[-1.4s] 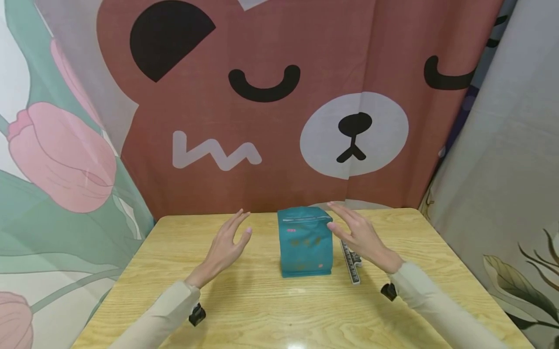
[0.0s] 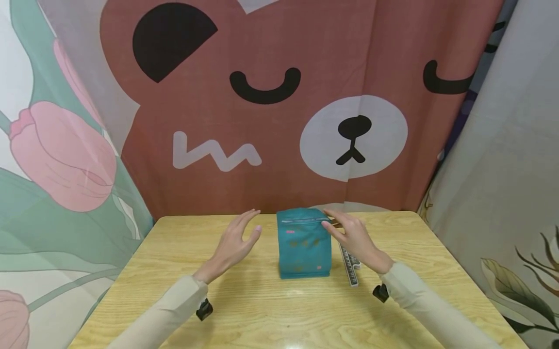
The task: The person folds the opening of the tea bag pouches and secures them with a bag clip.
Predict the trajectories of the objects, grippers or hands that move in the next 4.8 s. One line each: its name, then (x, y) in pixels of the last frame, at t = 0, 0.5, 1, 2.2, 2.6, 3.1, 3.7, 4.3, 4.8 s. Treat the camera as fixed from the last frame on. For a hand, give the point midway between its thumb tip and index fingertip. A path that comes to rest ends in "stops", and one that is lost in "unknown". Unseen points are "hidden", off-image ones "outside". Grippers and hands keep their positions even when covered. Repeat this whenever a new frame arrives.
left hand: (263, 219) (270, 219) (276, 215) (292, 211) (295, 211) (302, 210) (313, 211) (318, 214) (318, 214)

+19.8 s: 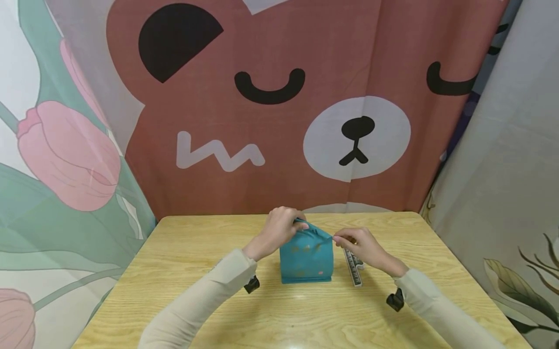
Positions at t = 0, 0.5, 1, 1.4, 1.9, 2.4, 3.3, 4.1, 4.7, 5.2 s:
right hand: (336, 241) (340, 245) (342, 246) (345, 247) (349, 248) (353, 254) (352, 258) (354, 260) (352, 258) (352, 255)

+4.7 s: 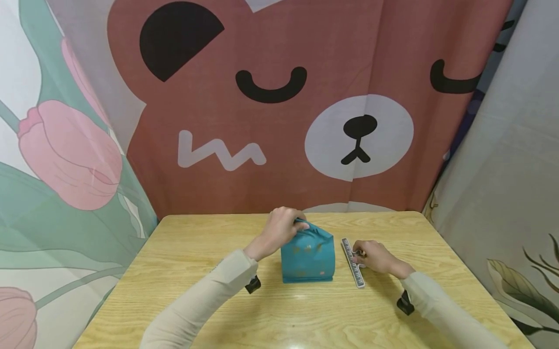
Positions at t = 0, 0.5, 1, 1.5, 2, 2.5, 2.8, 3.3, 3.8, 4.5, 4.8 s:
piano-key patterned bag clip: (355, 263) (355, 262) (355, 262) (353, 258) (353, 256) (350, 251) (348, 250) (345, 248) (345, 245) (345, 242) (344, 240)
right hand: (354, 257) (353, 255) (353, 255) (352, 252) (352, 248) (351, 246) (349, 245) (348, 245) (348, 242) (352, 240) (351, 236)

